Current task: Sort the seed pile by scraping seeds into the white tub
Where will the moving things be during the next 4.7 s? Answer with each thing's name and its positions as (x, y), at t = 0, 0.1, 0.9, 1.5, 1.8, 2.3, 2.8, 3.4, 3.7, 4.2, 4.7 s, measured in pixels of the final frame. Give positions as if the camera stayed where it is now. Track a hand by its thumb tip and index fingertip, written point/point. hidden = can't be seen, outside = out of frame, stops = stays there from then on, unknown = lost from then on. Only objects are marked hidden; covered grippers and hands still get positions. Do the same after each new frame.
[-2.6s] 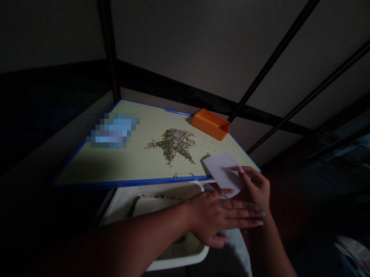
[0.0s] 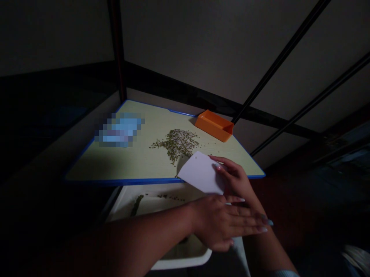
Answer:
white plastic scraper card: (201, 172) (202, 172) (204, 156) (179, 155) (186, 151) (194, 147) (191, 149) (192, 149) (192, 149) (189, 153) (190, 157)
left hand: (235, 240)/(263, 230) (235, 240)/(263, 230) (235, 240)/(261, 226) (231, 246)/(256, 236) (230, 242)/(254, 232) (232, 240)/(256, 224) unknown
right hand: (216, 166)/(210, 158) (217, 165)/(212, 157) (215, 152)/(214, 151) (191, 146)/(191, 152) (197, 144)/(196, 148) (207, 144)/(205, 148) (203, 144)/(202, 148) (205, 143)/(204, 148) (205, 144)/(203, 147) (202, 145)/(201, 146) (202, 147)/(199, 146)

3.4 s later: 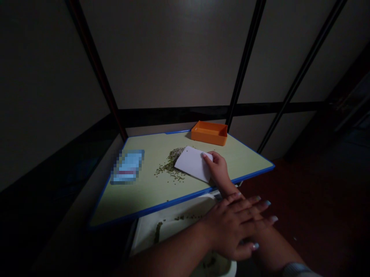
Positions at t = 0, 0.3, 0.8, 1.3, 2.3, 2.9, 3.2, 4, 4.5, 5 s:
white plastic scraper card: (194, 163) (193, 164) (191, 168) (194, 171) (199, 166) stops

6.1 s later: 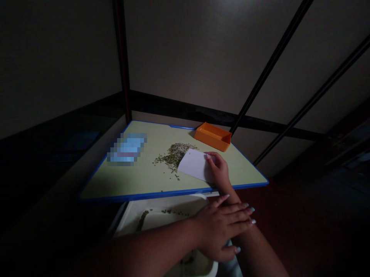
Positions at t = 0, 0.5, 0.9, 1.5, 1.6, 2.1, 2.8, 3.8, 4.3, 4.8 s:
white plastic scraper card: (196, 165) (195, 165) (195, 166) (193, 166) (192, 166) (191, 166) (181, 164) (174, 160) (171, 161) (171, 165)
left hand: (242, 253)/(255, 224) (242, 254)/(255, 223) (241, 253)/(255, 225) (243, 255)/(256, 225) (243, 255)/(257, 225) (243, 255)/(257, 226) (247, 265)/(257, 232) (236, 261)/(259, 226) (242, 266)/(261, 229) (237, 268)/(262, 234)
right hand: (207, 156)/(205, 155) (206, 156)/(204, 155) (206, 157)/(204, 156) (204, 157)/(202, 156) (204, 158)/(202, 156) (202, 158)/(200, 157) (194, 158)/(195, 157) (186, 152)/(189, 153) (185, 153)/(187, 152) (184, 157)/(184, 153)

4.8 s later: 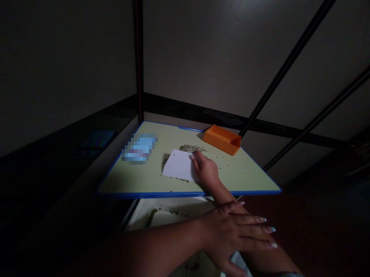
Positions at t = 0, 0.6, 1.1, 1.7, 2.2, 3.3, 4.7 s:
white plastic scraper card: (180, 165) (180, 174) (180, 175) (180, 176) (180, 175) (181, 176) (171, 167)
left hand: (246, 276)/(274, 244) outside/(276, 252) outside/(275, 252) outside/(274, 251) outside/(274, 252) outside/(274, 253) (238, 259)/(274, 252)
right hand: (193, 158)/(193, 155) (192, 163)/(188, 159) (191, 163)/(187, 159) (192, 164)/(188, 160) (191, 164)/(189, 160) (193, 164)/(189, 161) (183, 157)/(182, 155)

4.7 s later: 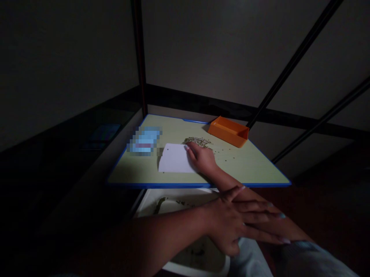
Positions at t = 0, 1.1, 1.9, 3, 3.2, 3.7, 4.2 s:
white plastic scraper card: (176, 158) (178, 165) (179, 165) (230, 141) (275, 159) (294, 207) (282, 209)
left hand: (242, 246)/(280, 241) (249, 257)/(278, 242) (251, 257)/(280, 244) (250, 255)/(275, 230) (245, 249)/(243, 232) (234, 215)/(232, 206) (231, 211)/(228, 202)
right hand: (188, 149)/(187, 147) (187, 152)/(184, 152) (188, 151)/(185, 151) (251, 136)/(247, 139) (300, 158)/(292, 160) (326, 209)/(316, 209) (309, 210)/(298, 210)

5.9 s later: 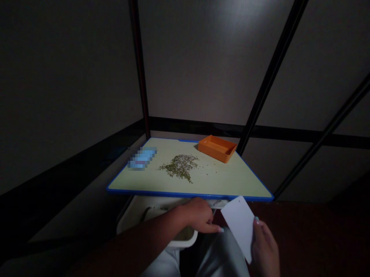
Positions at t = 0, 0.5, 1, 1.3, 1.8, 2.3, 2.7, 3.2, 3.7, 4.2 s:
white plastic scraper card: (239, 225) (235, 222) (229, 195) (215, 178) (208, 179) (210, 181) (211, 179) (210, 177) stops
left hand: (219, 233)/(206, 224) (219, 243)/(211, 231) (220, 262)/(203, 243) (222, 265)/(206, 243) (226, 263)/(208, 241) (226, 260)/(209, 239) (227, 260)/(210, 239) (227, 258)/(214, 240) stops
right hand: (255, 219)/(250, 224) (251, 218)/(247, 225) (245, 189)/(244, 198) (224, 169)/(224, 172) (217, 169)/(216, 171) (219, 170)/(219, 173) (221, 170)/(221, 173) (221, 170)/(220, 171) (219, 169)/(218, 171) (218, 169)/(217, 171)

